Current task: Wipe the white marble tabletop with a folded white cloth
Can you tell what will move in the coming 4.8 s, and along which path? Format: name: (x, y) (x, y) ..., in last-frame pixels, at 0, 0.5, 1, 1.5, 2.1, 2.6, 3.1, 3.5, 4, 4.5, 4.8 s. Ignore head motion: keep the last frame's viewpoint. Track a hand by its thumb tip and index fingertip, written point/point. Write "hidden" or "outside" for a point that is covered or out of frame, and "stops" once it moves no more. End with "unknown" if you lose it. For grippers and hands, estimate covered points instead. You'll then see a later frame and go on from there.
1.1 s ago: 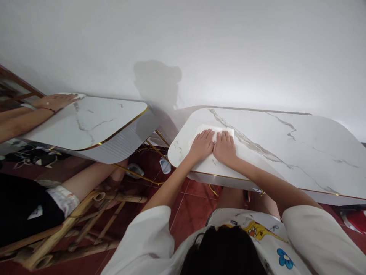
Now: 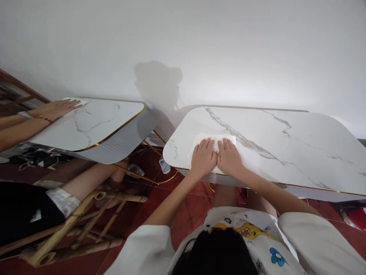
folded white cloth: (214, 150) (221, 121) (221, 108) (225, 108) (228, 109) (225, 127) (214, 155) (218, 158) (230, 158) (232, 142) (232, 130)
left hand: (213, 152)/(214, 141) (219, 122)/(221, 118) (220, 110)/(221, 107) (226, 107)/(227, 107) (229, 111)/(230, 108) (225, 129)/(224, 121) (213, 158)/(213, 147) (219, 161)/(218, 149) (231, 162)/(231, 150) (233, 145)/(233, 137) (233, 132)/(233, 126)
right hand: (219, 153)/(219, 142) (224, 122)/(223, 119) (224, 110)/(223, 106) (230, 107)/(228, 106) (233, 111)/(233, 106) (228, 128)/(229, 121) (217, 159)/(219, 146) (224, 162)/(223, 149) (235, 164)/(234, 150) (237, 145)/(235, 136) (236, 132)/(235, 125)

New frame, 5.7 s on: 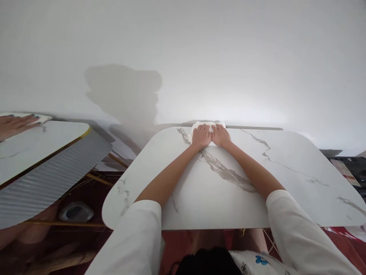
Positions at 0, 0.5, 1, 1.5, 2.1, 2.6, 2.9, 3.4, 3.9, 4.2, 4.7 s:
folded white cloth: (209, 130) (210, 129) (220, 131) (219, 143) (216, 169) (214, 201) (221, 202) (227, 200) (227, 180) (227, 159) (224, 139)
left hand: (209, 132)/(210, 129) (212, 130)/(212, 128) (220, 132)/(220, 130) (220, 145)/(221, 140) (217, 173)/(218, 162) (216, 207)/(215, 187) (225, 208)/(224, 187) (228, 206)/(227, 187) (227, 183)/(229, 176) (224, 159)/(228, 156) (223, 138)/(226, 137)
right hand: (213, 132)/(212, 126) (215, 130)/(214, 125) (224, 132)/(223, 126) (224, 144)/(224, 137) (222, 171)/(222, 160) (221, 207)/(220, 187) (231, 205)/(227, 186) (235, 201)/(231, 187) (234, 181)/(231, 169) (231, 158)/(230, 154) (227, 138)/(227, 135)

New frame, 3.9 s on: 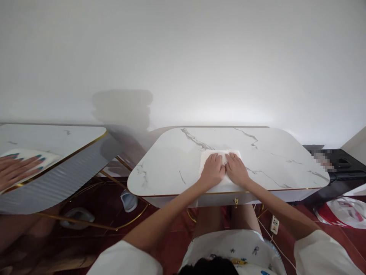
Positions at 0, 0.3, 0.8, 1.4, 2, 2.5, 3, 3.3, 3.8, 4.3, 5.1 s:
folded white cloth: (222, 163) (222, 149) (219, 135) (217, 130) (225, 129) (228, 137) (229, 150) (230, 164) (233, 175) (239, 165) (233, 134)
left hand: (221, 165)/(224, 160) (220, 149)/(223, 147) (218, 134)/(221, 134) (218, 129)/(219, 128) (226, 128)/(227, 128) (228, 137)/(229, 136) (230, 151)/(230, 148) (230, 163)/(231, 157) (235, 179)/(235, 165) (242, 167)/(240, 159) (233, 134)/(233, 133)
right hand: (228, 163)/(225, 156) (225, 148)/(224, 145) (222, 134)/(222, 132) (221, 128)/(220, 127) (229, 128)/(228, 125) (232, 136)/(230, 132) (234, 149)/(232, 143) (234, 161)/(233, 153) (239, 176)/(235, 165) (244, 165)/(241, 156) (236, 133)/(235, 129)

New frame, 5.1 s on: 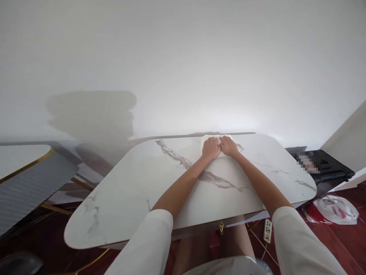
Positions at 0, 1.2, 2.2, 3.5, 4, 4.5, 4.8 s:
folded white cloth: (217, 144) (220, 137) (223, 166) (240, 181) (231, 155) (228, 141) (225, 137)
left hand: (217, 145)/(218, 143) (222, 137)/(221, 136) (229, 164)/(226, 159) (245, 186)/(241, 173) (236, 156)/(234, 152) (231, 142)/(229, 140) (228, 137)/(227, 136)
right hand: (222, 142)/(220, 138) (225, 136)/(222, 132) (231, 161)/(227, 154) (247, 180)/(240, 170) (237, 153)/(232, 147) (233, 140)/(230, 136) (230, 135)/(227, 132)

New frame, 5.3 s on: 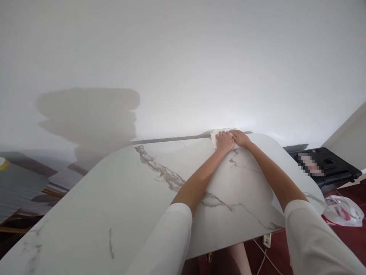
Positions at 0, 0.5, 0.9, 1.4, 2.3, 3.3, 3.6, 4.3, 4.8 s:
folded white cloth: (226, 138) (229, 145) (231, 167) (240, 210) (242, 166) (229, 140) (227, 138) (237, 141) (244, 158)
left hand: (231, 137)/(229, 135) (233, 146)/(230, 142) (238, 169)/(232, 159) (249, 220)/(241, 196) (249, 169)/(246, 163) (233, 139)/(231, 137) (233, 138)/(231, 135) (244, 142)/(241, 138) (253, 159)/(248, 151)
right hand: (233, 135)/(229, 132) (235, 143)/(231, 138) (238, 164)/(233, 155) (249, 211)/(239, 192) (250, 163)/(245, 155) (235, 137)/(231, 133) (234, 136)/(230, 132) (245, 139)/(241, 134) (253, 155)/(246, 147)

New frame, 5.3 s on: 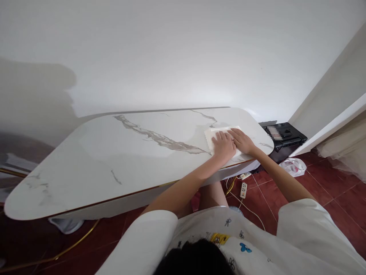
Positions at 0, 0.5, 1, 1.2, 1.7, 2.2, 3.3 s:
folded white cloth: (225, 141) (232, 149) (241, 141) (237, 132) (226, 119) (220, 112) (229, 115)
left hand: (232, 141)/(227, 134) (241, 149)/(234, 139) (249, 142)/(243, 133) (244, 132)/(239, 126) (232, 118)/(230, 115) (226, 110)/(223, 108) (235, 114)/(231, 111)
right hand: (232, 139)/(226, 132) (240, 146)/(233, 139) (248, 138)/(242, 132) (243, 130)/(238, 125) (233, 117)/(229, 113) (227, 110)/(223, 107) (235, 114)/(231, 110)

